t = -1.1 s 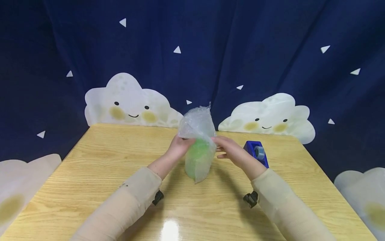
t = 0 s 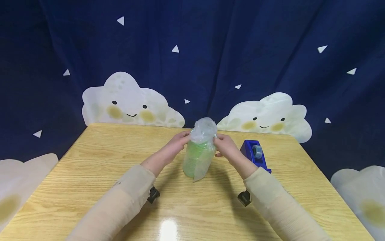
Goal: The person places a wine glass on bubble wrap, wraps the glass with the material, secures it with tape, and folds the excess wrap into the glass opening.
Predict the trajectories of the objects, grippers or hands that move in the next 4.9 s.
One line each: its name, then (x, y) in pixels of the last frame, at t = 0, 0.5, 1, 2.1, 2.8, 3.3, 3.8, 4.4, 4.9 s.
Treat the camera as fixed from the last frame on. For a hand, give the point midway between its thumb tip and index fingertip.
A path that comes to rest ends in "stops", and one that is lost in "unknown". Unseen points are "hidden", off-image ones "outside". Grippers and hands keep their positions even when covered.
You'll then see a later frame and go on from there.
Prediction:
right hand: (212, 138) (212, 137) (209, 137) (210, 138) (208, 135) (207, 137) (205, 139) (207, 141) (204, 138)

